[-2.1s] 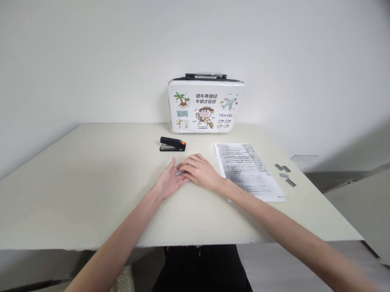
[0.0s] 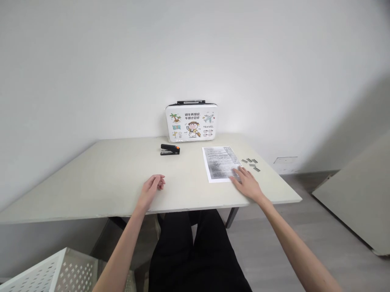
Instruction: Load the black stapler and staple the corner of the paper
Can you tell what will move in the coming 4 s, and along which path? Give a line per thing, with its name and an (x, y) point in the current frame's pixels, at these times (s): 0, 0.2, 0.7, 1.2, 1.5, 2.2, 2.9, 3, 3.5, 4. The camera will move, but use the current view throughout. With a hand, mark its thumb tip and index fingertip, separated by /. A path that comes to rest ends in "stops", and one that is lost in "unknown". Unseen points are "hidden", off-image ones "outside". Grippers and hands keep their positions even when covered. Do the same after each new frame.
printed paper: (222, 163) (222, 163) (219, 166) (218, 166) (199, 179) (166, 179) stops
left hand: (161, 176)/(164, 179) (161, 176)/(165, 179) (161, 177)/(164, 180) (161, 178)/(164, 181) (163, 179)/(166, 183) (154, 188)/(153, 181) (143, 184)/(146, 181) stops
right hand: (232, 178)/(233, 170) (231, 178)/(233, 171) (230, 180)/(233, 171) (230, 181)/(230, 173) (214, 194)/(212, 184) (177, 193)/(175, 188) (215, 188)/(213, 181) stops

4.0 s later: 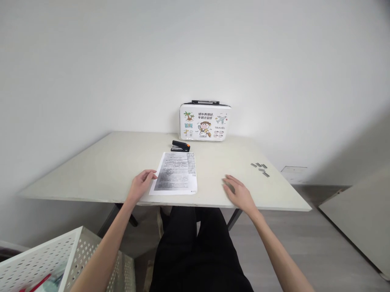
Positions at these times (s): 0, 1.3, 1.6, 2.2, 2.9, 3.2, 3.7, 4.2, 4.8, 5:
black stapler with orange button: (180, 146) (180, 146) (180, 146) (180, 146) (182, 145) (177, 146) (171, 148) stops
bunch of staple strips: (260, 168) (260, 168) (260, 168) (260, 168) (254, 163) (222, 153) (183, 149) (181, 150) (185, 151) (185, 151)
left hand: (154, 173)/(156, 174) (154, 173)/(156, 174) (154, 172)/(156, 174) (166, 160)/(167, 160) (183, 144)/(182, 142) (177, 144)/(177, 143) (171, 147)/(172, 145) (167, 149)/(165, 140) (165, 152)/(163, 145) (159, 155)/(155, 149)
right hand: (225, 186)/(222, 180) (225, 185)/(222, 180) (225, 185)/(222, 180) (226, 183)/(222, 179) (247, 162)/(257, 158) (219, 153)/(220, 151) (185, 144)/(181, 145) (182, 144)/(179, 146) (193, 147)/(191, 147) (199, 154)/(197, 153)

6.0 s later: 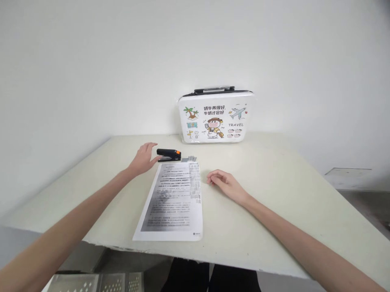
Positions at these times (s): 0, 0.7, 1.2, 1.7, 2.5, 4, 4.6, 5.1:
black stapler with orange button: (169, 155) (187, 146) (231, 180) (228, 180) stops
silver staple strip: hidden hidden hidden hidden hidden (202, 167) (205, 179) (204, 179)
left hand: (161, 156)/(158, 145) (184, 148)/(182, 143) (229, 182)/(226, 176) (219, 186)/(213, 180) (206, 184)/(201, 181) (203, 168)/(206, 167) (208, 180)/(208, 179) (206, 181)/(206, 179)
right hand: (211, 177)/(208, 179) (224, 164)/(221, 165) (233, 160)/(232, 161) (233, 158)/(228, 167) (229, 162)/(226, 174) stops

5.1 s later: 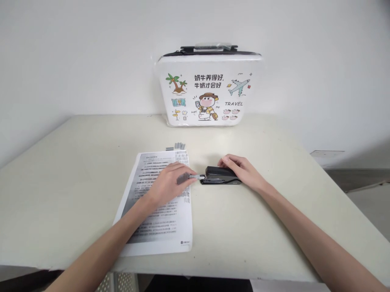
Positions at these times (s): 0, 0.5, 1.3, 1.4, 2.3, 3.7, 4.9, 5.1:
black stapler with orange button: (220, 175) (220, 176) (213, 189) (214, 188) (212, 192) (217, 208) (209, 211) (209, 211)
printed paper: (157, 200) (157, 200) (157, 200) (157, 200) (152, 211) (171, 220) (178, 215) (178, 213)
left hand: (196, 179)/(196, 176) (189, 184)/(192, 179) (202, 198)/(196, 186) (204, 197)/(196, 186) (162, 272)/(172, 237) (212, 229)/(208, 188) (220, 226)/(218, 188) (220, 225)/(217, 187)
right hand: (222, 158)/(220, 169) (223, 158)/(221, 167) (216, 165)/(211, 177) (216, 165)/(211, 178) (213, 169)/(215, 182) (207, 186)/(205, 187) (199, 199)/(189, 185) (199, 199)/(189, 184)

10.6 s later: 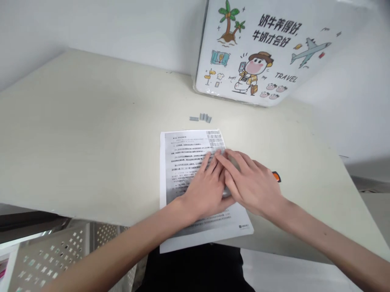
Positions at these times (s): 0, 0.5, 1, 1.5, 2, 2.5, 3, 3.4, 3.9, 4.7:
black stapler with orange button: (268, 178) (261, 187) (297, 201) (302, 200) (297, 198) (279, 185) (282, 182) (285, 184) (329, 195) (342, 202)
printed paper: (199, 185) (199, 185) (198, 189) (214, 171) (193, 157) stops
left hand: (242, 196)/(236, 161) (243, 202)/(235, 164) (188, 205)/(194, 172) (199, 191)/(210, 160) (176, 177)/(187, 148) (223, 171)/(228, 162) (266, 182)/(269, 171) (262, 187)/(264, 168) (253, 146)/(270, 161) (264, 154)/(262, 152)
right hand: (230, 172)/(218, 156) (259, 194)/(254, 182) (302, 211)/(301, 196) (309, 210)/(305, 196) (304, 207)/(300, 194) (306, 191)/(291, 178) (320, 188)/(293, 184) (299, 194)/(291, 179) (346, 215)/(357, 216) (362, 224)/(379, 219)

